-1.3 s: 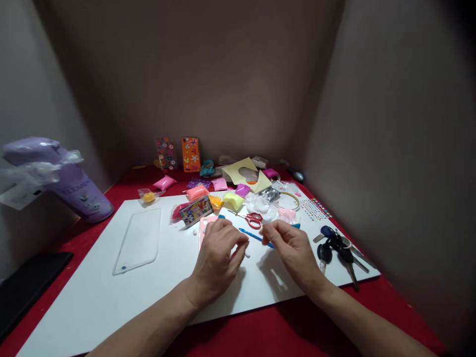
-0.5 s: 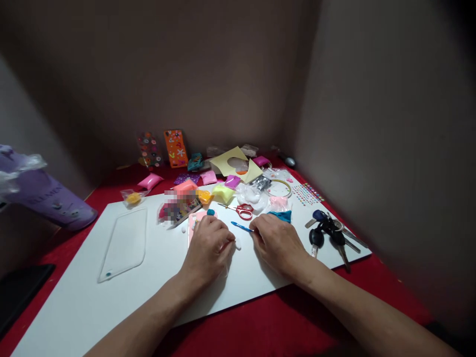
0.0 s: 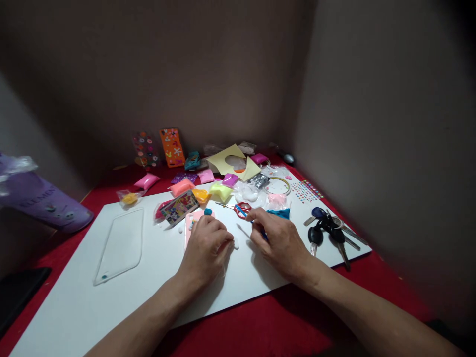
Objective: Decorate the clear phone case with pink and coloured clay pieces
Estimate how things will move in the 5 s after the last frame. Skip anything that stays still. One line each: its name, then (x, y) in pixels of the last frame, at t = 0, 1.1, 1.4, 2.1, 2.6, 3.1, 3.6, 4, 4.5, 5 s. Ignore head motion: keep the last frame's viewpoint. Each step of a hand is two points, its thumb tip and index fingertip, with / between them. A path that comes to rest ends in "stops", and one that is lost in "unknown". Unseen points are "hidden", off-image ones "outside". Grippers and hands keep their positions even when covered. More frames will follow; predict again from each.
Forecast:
blue plastic sculpting tool: (251, 219) (259, 218) (258, 221) (251, 229) (249, 231) stops
right hand: (258, 228)/(248, 224) (258, 220)/(250, 218) (258, 218)/(253, 224) (248, 230)/(246, 233) stops

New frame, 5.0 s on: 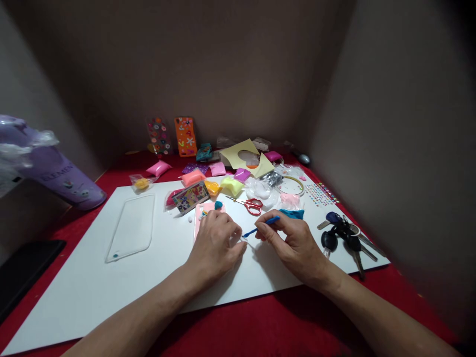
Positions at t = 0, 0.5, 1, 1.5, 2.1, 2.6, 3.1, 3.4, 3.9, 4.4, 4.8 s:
blue plastic sculpting tool: (262, 226) (262, 226) (263, 225) (262, 225) (261, 226) (263, 223) (271, 223) (269, 223) (266, 232) (270, 234) (266, 236)
right hand: (260, 225)/(259, 230) (260, 225)/(259, 229) (261, 225)/(260, 229) (260, 223)/(260, 227) (259, 225)/(259, 230) (261, 220)/(261, 224) (262, 221)/(266, 222) (264, 227)/(261, 223) (259, 236)/(256, 237) (260, 236)/(264, 240) (260, 238)/(262, 242)

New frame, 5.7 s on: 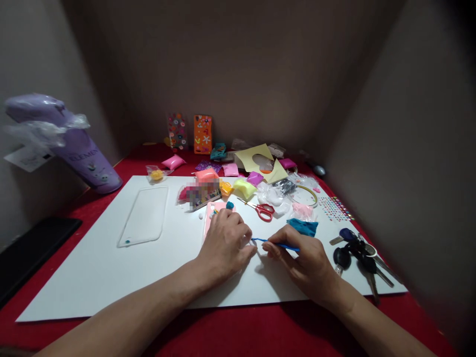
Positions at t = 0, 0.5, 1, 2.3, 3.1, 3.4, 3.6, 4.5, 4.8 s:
left hand: (255, 244)/(249, 242) (257, 245)/(250, 242) (256, 244)/(250, 242) (256, 245)/(250, 242) (237, 226)/(242, 226) (237, 221)/(241, 223) (239, 218)/(240, 230) (243, 226)/(243, 236) (241, 227)/(242, 236)
right hand: (269, 245)/(270, 248) (269, 246)/(271, 251) (270, 246)/(271, 252) (269, 248)/(269, 254) (274, 240)/(271, 243) (272, 240)/(271, 245) (274, 236)/(270, 241) (285, 179)/(289, 181) (279, 177)/(286, 180)

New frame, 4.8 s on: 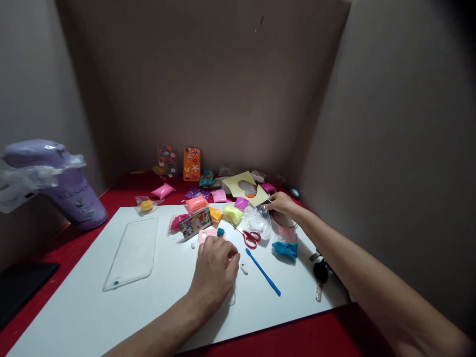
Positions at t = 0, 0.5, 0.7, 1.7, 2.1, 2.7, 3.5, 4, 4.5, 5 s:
packet of black clay: (267, 206) (268, 228) (256, 245) (258, 253) (256, 254) (256, 256) (259, 251) (258, 251) stops
left hand: (234, 253)/(236, 263) (242, 250)/(245, 253) (245, 251)/(248, 258) (247, 258)/(249, 260) (247, 258)/(251, 260) (244, 261)/(247, 267) (248, 258)/(249, 255) (249, 258)/(246, 258) (244, 257)/(243, 262) (245, 259)/(244, 261)
right hand: (264, 201)/(269, 204) (266, 221)/(264, 226) (257, 239)/(256, 245) (258, 245)/(251, 250) (257, 249)/(251, 250) (256, 250)/(250, 253) (256, 245)/(253, 244) (255, 245)/(254, 248) (254, 249)/(255, 253) (255, 248)/(256, 252)

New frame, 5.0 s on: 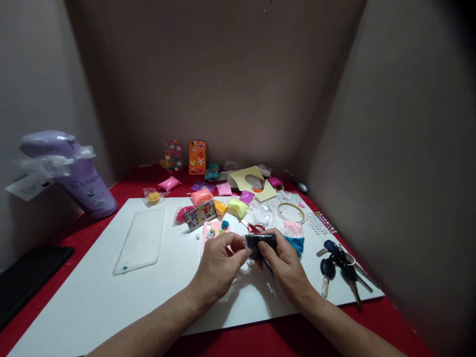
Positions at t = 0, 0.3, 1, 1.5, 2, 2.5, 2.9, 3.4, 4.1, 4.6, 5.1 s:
left hand: (249, 251)/(247, 253) (245, 252)/(246, 257) (249, 246)/(248, 252) (253, 249)/(250, 255) (251, 247)/(246, 257) (248, 243)/(246, 255) (249, 246)/(247, 253) (253, 249)/(245, 259) (252, 238)/(247, 249) (253, 245)/(248, 253) (253, 247)/(251, 258)
right hand: (259, 240)/(260, 244) (257, 240)/(258, 245) (260, 241)/(260, 241) (259, 241)/(259, 244) (260, 238)/(259, 242) (260, 238)/(259, 239) (260, 237)/(260, 239) (258, 241)/(258, 245) (264, 231)/(261, 232) (259, 238)/(260, 238) (253, 244)/(259, 251)

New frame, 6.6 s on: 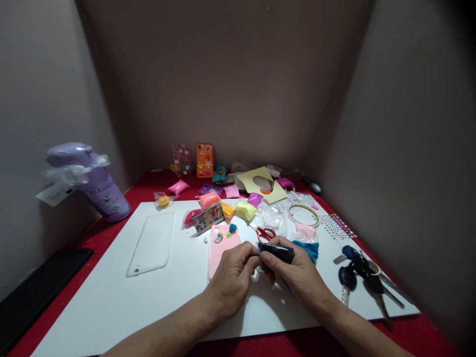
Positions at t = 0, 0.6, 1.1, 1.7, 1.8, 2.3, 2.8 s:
packet of black clay: (276, 254) (277, 253) (277, 254) (282, 247) stops
small piece of black clay: hidden hidden hidden (262, 252) (262, 253) (264, 254) (252, 240)
left hand: (261, 254)/(261, 270) (264, 254)/(258, 258) (265, 261)/(262, 264) (263, 247)/(255, 254) (263, 247)/(254, 253) (261, 257)/(266, 261) (250, 232)/(251, 251)
right hand: (261, 250)/(268, 257) (262, 250)/(269, 256) (262, 250)/(269, 256) (269, 242)/(273, 249) (269, 242)/(274, 250) (267, 245)/(274, 252) (270, 240)/(271, 246)

